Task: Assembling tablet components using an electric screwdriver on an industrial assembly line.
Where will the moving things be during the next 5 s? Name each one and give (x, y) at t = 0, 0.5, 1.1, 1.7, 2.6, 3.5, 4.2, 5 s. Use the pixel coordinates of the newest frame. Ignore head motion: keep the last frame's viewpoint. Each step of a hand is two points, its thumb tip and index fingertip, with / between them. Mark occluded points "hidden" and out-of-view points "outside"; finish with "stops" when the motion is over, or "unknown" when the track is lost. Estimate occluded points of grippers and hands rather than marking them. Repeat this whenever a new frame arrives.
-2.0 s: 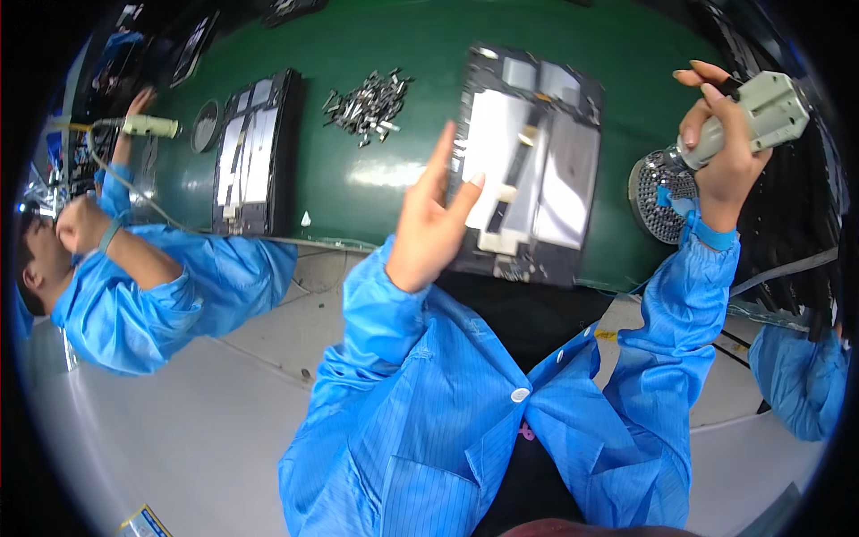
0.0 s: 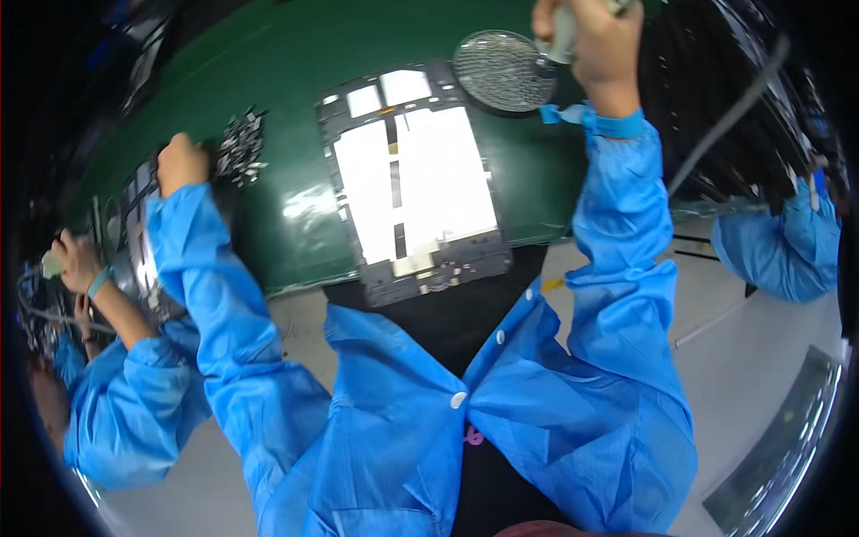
pale green electric screwdriver: (566, 27) (567, 41) (513, 42) (506, 56) (510, 54) (568, 15) (553, 29) (521, 37)
small flex cable component: hidden (200, 113) (296, 40) (342, 38) (357, 32) (528, 32) (424, 28) (316, 46)
left hand: (203, 142)/(190, 147) (198, 119)/(193, 109) (286, 49)/(289, 38) (332, 51)/(334, 40) (347, 43)/(350, 34) (511, 47)/(524, 24) (474, 31)/(487, 13) (305, 61)/(305, 46)

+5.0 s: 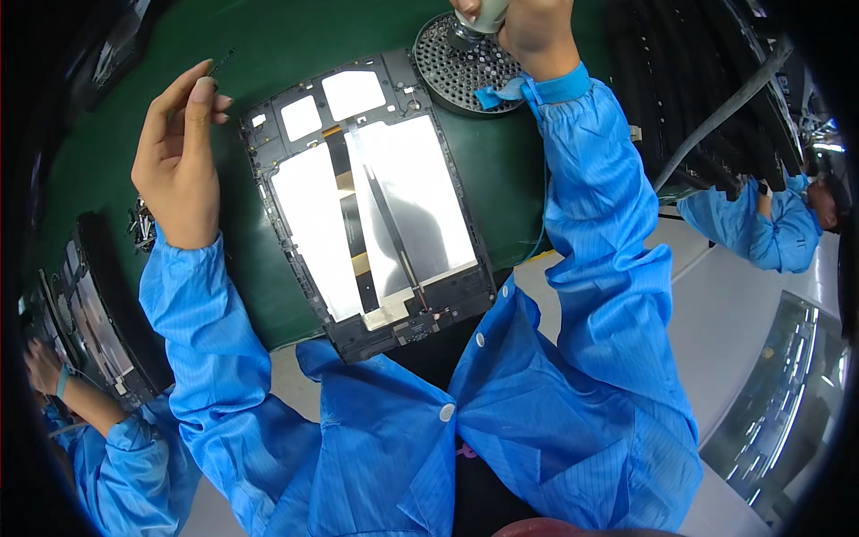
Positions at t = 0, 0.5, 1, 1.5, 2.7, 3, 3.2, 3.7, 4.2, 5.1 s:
pale green electric screwdriver: (483, 16) (480, 18) (482, 9) outside (302, 50) (265, 79) (265, 82) (262, 91) (264, 89) (264, 68)
small flex cable component: (219, 64) (211, 65) (228, 69) (277, 85) (291, 83) (296, 83) (298, 81) hidden hidden hidden
left hand: (207, 88)/(206, 67) (197, 87)/(198, 70) (212, 88)/(212, 74) (254, 97)/(257, 87) (274, 95)/(279, 84) (271, 94)/(276, 82) (272, 94)/(278, 80) (277, 88)/(283, 86) (275, 91)/(278, 88) (275, 95)/(282, 80)

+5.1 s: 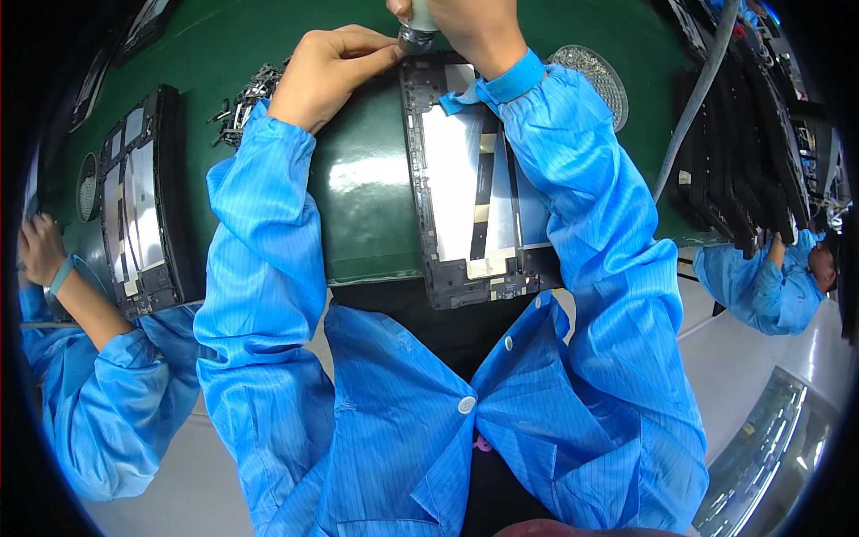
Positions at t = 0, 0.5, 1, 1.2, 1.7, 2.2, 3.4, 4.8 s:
pale green electric screwdriver: (421, 20) (410, 1) outside (677, 10) (672, 33) (676, 25) (670, 20) (651, 42)
open tablet chassis: (478, 181) (478, 181) (473, 165) (449, 81) (505, 2) outside outside hidden
open tablet chassis: hidden hidden outside outside outside outside (435, 191) (428, 199)
left hand: (393, 56)/(397, 47) (385, 46)/(387, 36) (481, 294)/(467, 212) (440, 197)/(424, 114) (486, 78)/(481, 20) outside (367, 242)/(319, 206) (436, 337)/(375, 227)
right hand: outside outside outside outside (632, 1)/outside outside outside outside

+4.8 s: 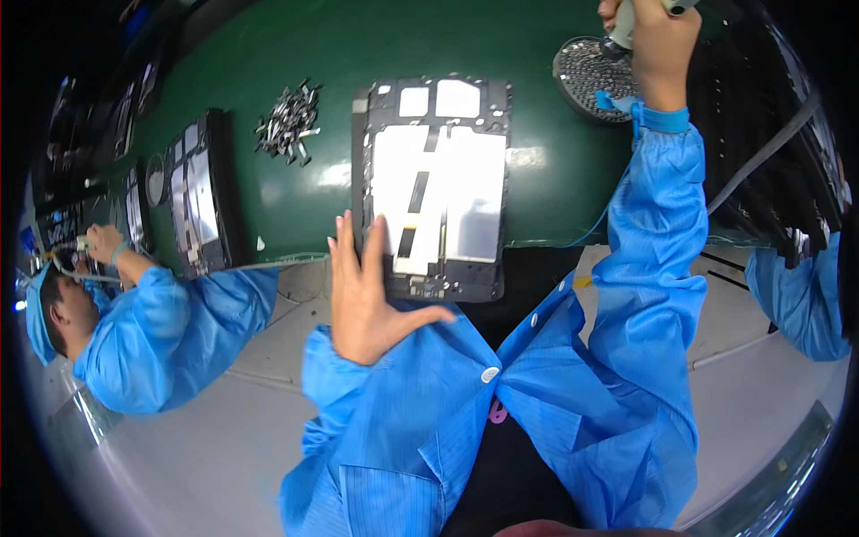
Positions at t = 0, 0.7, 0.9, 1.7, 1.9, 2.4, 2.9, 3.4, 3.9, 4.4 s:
pale green electric screwdriver: (638, 16) outside outside outside outside (627, 50) (606, 44) (602, 49) (602, 50) (605, 42)
open tablet chassis: (436, 188) (458, 126) (464, 124) (469, 152) stops
small flex cable component: hidden hidden hidden hidden (327, 81) (315, 5) (389, 17) (392, 31) (382, 30) (372, 23)
left hand: (443, 312)/(384, 212) (418, 28)/outside (443, 41)/(435, 22) (305, 54)/(300, 46) (321, 78)/(305, 78) (305, 14)/(308, 3) (380, 31)/(382, 17) (372, 41)/(380, 27) (374, 42)/(376, 27) (359, 34)/(363, 27)

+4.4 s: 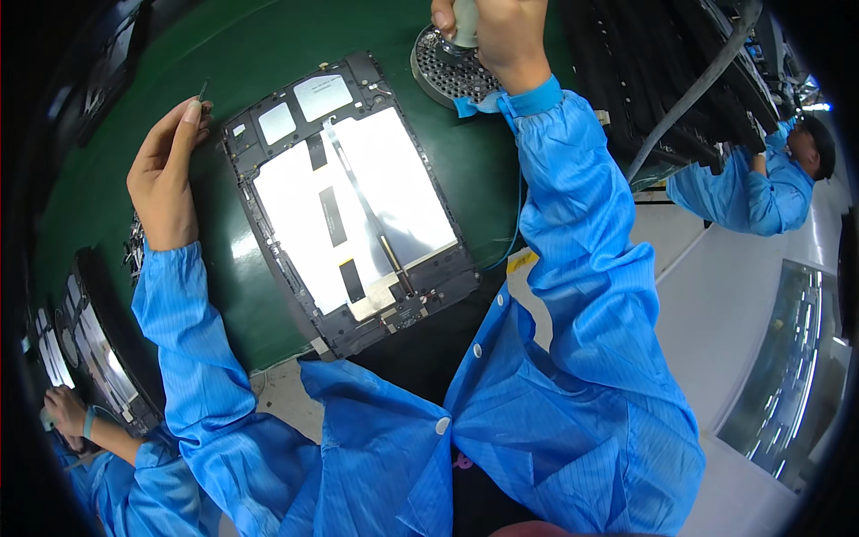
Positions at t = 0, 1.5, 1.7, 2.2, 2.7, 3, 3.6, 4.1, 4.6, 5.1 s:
pale green electric screwdriver: (466, 21) (210, 121) (214, 125) (218, 124) (211, 130) (213, 122) (203, 101) outside outside outside
open tablet chassis: (345, 205) (345, 205) (345, 205) (345, 205) (345, 205) (345, 205) (345, 205) (351, 203) (330, 191) outside
small flex cable component: (203, 94) (248, 111) hidden hidden hidden hidden hidden hidden hidden hidden
left hand: (191, 113)/(195, 102) (228, 123)/(234, 112) (230, 123)/(237, 118) (231, 124)/(237, 119) (230, 123)/(235, 120) (226, 123)/(231, 112) (203, 132)/(207, 129) (377, 317)/(285, 294) (293, 271)/(260, 251) outside
right hand: outside (149, 38)/(153, 67) (147, 42)/(152, 67) (151, 40)/(156, 64) (138, 57)/(144, 80) (138, 57)/(150, 79) (141, 67)/(155, 80) outside outside outside

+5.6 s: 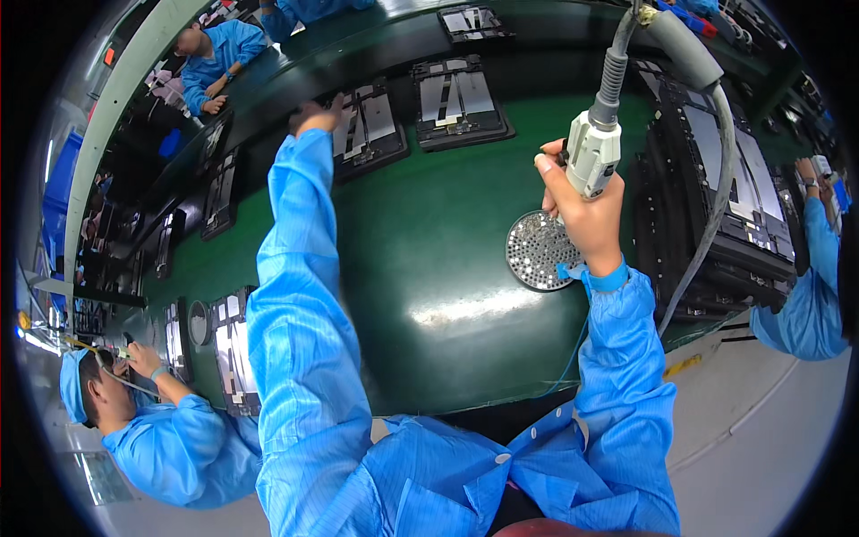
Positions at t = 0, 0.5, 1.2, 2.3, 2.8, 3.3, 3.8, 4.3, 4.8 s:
pale green electric screwdriver: (591, 154) (592, 162) (602, 186) (568, 234) (539, 247) (530, 257) (532, 250) (535, 242) (536, 233)
open tablet chassis: (365, 130) (363, 119) (445, 345) (454, 348) stops
small flex cable component: hidden hidden hidden (328, 292) (370, 214) (371, 211) (371, 212) (376, 212) (394, 239)
left hand: (344, 97)/(310, 104) (341, 114)/(337, 127) (428, 365)/(419, 340) (324, 299)/(321, 291) (358, 222)/(362, 210) (362, 222)/(363, 209) (362, 223)/(360, 209) (366, 222)/(369, 212) (380, 243)/(385, 238)
right hand: (540, 163)/(546, 154) (545, 166)/(547, 154) (561, 180)/(552, 166) (553, 183)/(543, 181) (524, 193)/(514, 195) (525, 190)/(511, 195) (519, 190)/(509, 197) (518, 192)/(512, 187) (519, 189)/(503, 184)

